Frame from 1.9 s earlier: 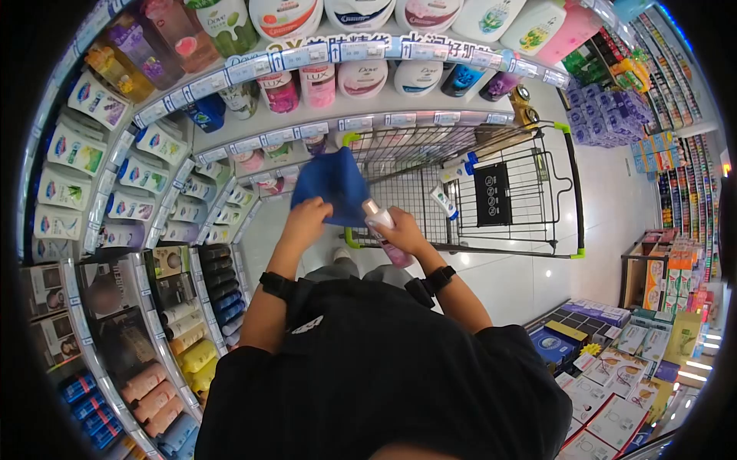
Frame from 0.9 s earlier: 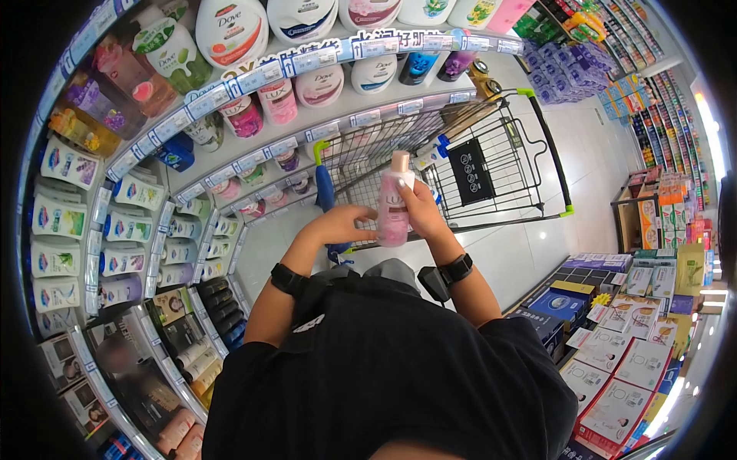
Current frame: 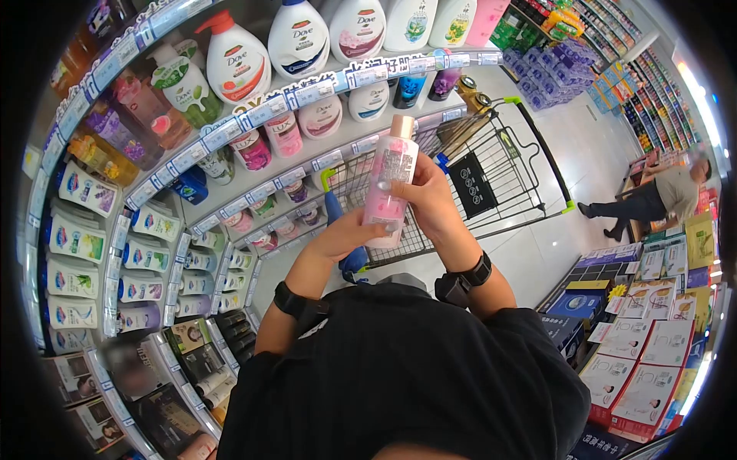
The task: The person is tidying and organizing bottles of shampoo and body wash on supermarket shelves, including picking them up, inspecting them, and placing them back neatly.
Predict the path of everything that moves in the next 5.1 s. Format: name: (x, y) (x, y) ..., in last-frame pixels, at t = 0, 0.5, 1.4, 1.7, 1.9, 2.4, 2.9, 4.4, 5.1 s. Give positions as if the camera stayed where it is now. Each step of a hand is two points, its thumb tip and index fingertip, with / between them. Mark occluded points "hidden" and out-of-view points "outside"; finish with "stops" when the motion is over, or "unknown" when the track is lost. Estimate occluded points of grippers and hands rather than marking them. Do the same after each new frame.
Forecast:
pink Lux bottle with gold cap: (390, 184) (395, 192) (400, 201) (404, 205) (417, 225) (394, 299) (336, 320) hidden hidden
left hand: (388, 225)/(396, 211) (372, 218)/(408, 218) (380, 230)/(403, 226) (400, 245)/(406, 234) (399, 264)/(410, 252) (396, 346)/(408, 323) (348, 364)/(351, 347) unknown
right hand: (386, 185)/(389, 156) (410, 171)/(384, 165) (413, 188)/(393, 178) (411, 200)/(401, 185) (431, 228)/(400, 193) (411, 331)/(383, 315) (330, 347)/(319, 327) unknown

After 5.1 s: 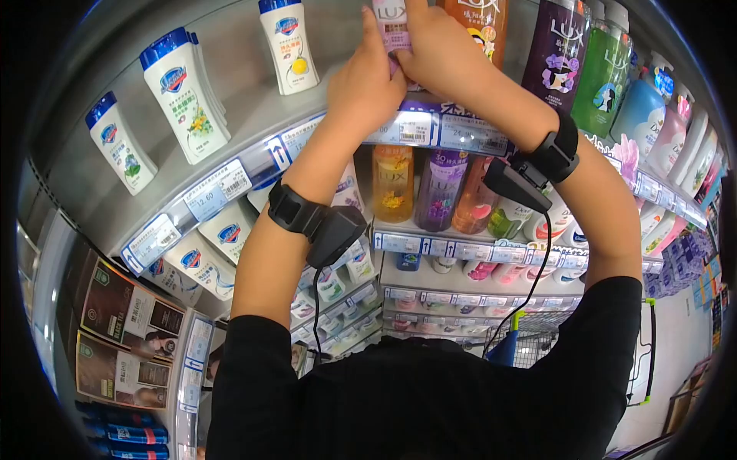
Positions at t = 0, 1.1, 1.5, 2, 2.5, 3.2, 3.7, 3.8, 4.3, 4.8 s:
pink Lux bottle with gold cap: (394, 25) (395, 25) (396, 27) (398, 31) (418, 41) stops
left hand: (399, 69)/(363, 12) (384, 45)/(369, 25) (388, 47)/(366, 22) (372, 43)/(339, 11) (393, 355)/(393, 344) (529, 422)/(525, 417) (566, 384)/(566, 386) (557, 370)/(559, 372) (553, 363)/(551, 365) (549, 362)/(543, 365)
right hand: (397, 35)/outside (404, 71)/(393, 25) (403, 73)/(397, 21) (408, 77)/(393, 29) (435, 384)/(434, 369) (526, 447)/(530, 439) (590, 394)/(588, 392) (593, 376)/(588, 377) (571, 368)/(567, 371) (564, 375)/(556, 381)

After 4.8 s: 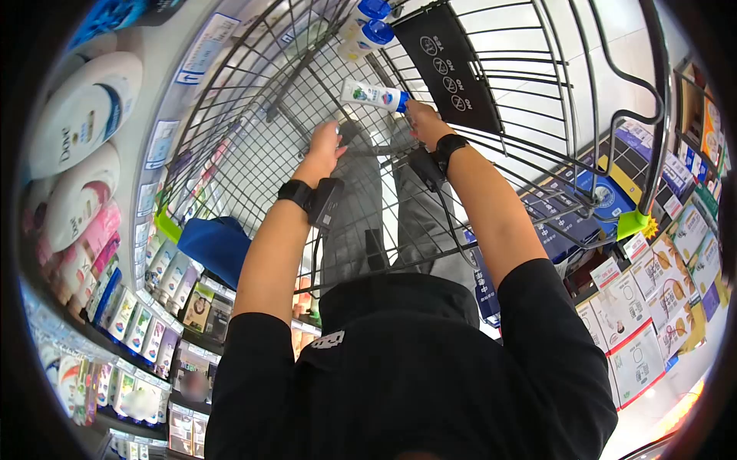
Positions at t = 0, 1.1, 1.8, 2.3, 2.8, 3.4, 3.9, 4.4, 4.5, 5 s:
white Safeguard bottle with blue cap and mint label: (375, 95) (303, 80) outside outside outside (296, 454) (225, 421) (180, 419) (175, 418) (159, 436)
left hand: (337, 120)/(338, 123) (287, 144)/(254, 112) outside outside outside outside/(308, 458) (246, 441)/(235, 425) (205, 438)/(191, 427) (199, 436)/(186, 426) (175, 443)/(172, 450)
right hand: (409, 101)/(407, 110) (354, 47)/(353, 51) outside outside outside outside (222, 444)/(210, 437) (185, 438)/(182, 434) (179, 437)/(177, 433) (180, 450)/(169, 453)

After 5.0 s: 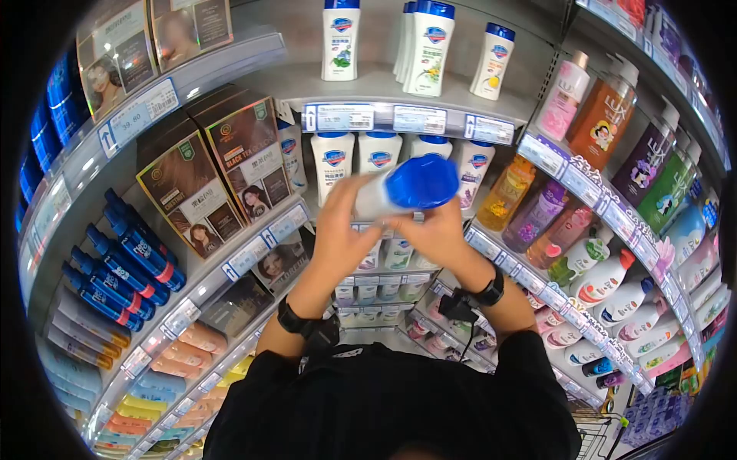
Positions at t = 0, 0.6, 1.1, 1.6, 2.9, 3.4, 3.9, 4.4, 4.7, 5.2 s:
white Safeguard bottle with blue cap and mint label: (401, 190) (338, 34) (328, 43) (312, 57) (320, 40) stops
white Safeguard bottle with blue cap and mint label: (340, 40) (340, 40) (340, 40) (342, 60) (362, 40) (368, 40) stops
left hand: (382, 219)/(373, 178) (345, 70)/(321, 47) (335, 67)/(310, 55) (314, 69)/(287, 33) (322, 71)/(309, 48) (338, 67)/(310, 49) (334, 66)/(309, 58) (395, 85)/(362, 40) (422, 103)/(400, 63) (428, 99)/(411, 64)
right hand: (379, 219)/(396, 174) (327, 48)/(343, 36) (362, 31)/(360, 25) (329, 35)/(326, 32) (336, 43)/(374, 35) (346, 47)/(395, 27) (350, 63)/(399, 29) (445, 77)/(460, 42) (437, 88)/(450, 62) (441, 90)/(449, 64)

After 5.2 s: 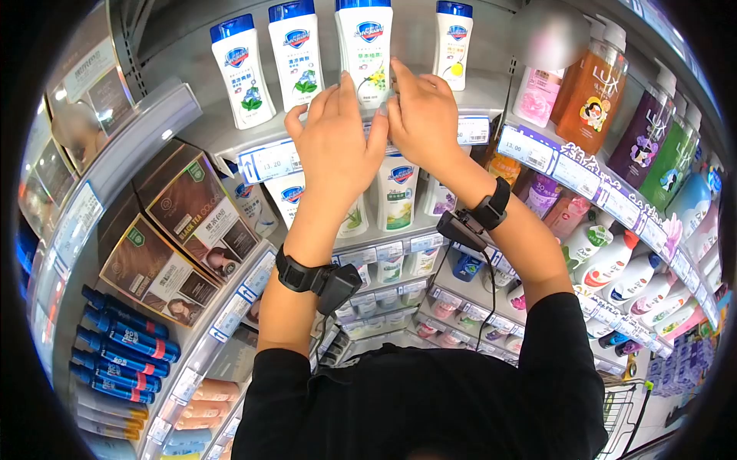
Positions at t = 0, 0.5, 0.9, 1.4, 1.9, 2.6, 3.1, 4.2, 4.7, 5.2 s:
left hand: (377, 114)/(348, 76) (366, 172)/(326, 136) (440, 327)/(439, 304) (439, 391)/(446, 373) (377, 445)/(380, 432) outside outside (549, 432)/(545, 426) (550, 409)/(545, 407) (555, 415)/(551, 410)
right hand: (391, 98)/(396, 63) (648, 271)/(667, 209) unknown

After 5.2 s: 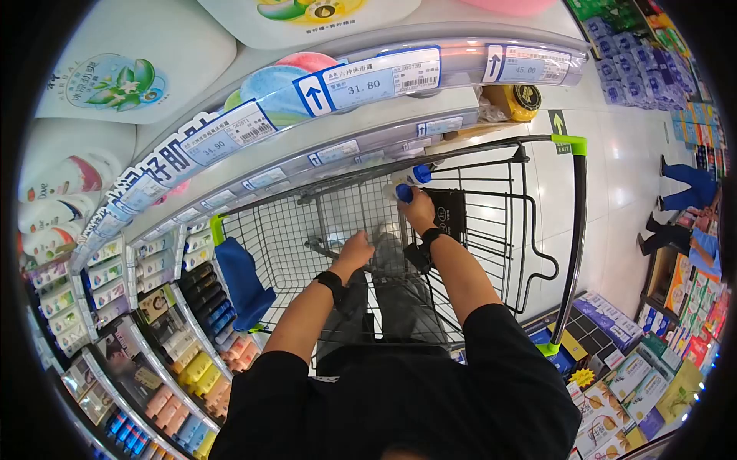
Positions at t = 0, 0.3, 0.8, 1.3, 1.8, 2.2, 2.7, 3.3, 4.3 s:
white Safeguard bottle with blue cap and yellow label: (398, 192) (397, 198) (369, 256) (321, 338) (280, 422) (278, 455) outside outside (155, 427)
left hand: (373, 246)/(367, 235) (374, 234)/(363, 216) (379, 281)/(366, 258) (324, 364)/(325, 344) (267, 444)/(289, 442) outside outside outside outside/(170, 450)
right hand: (401, 202)/(411, 191) (398, 208)/(406, 194) (378, 266)/(377, 243) (312, 355)/(315, 331) (288, 457)/(276, 442) outside outside outside (160, 454)/(140, 446)

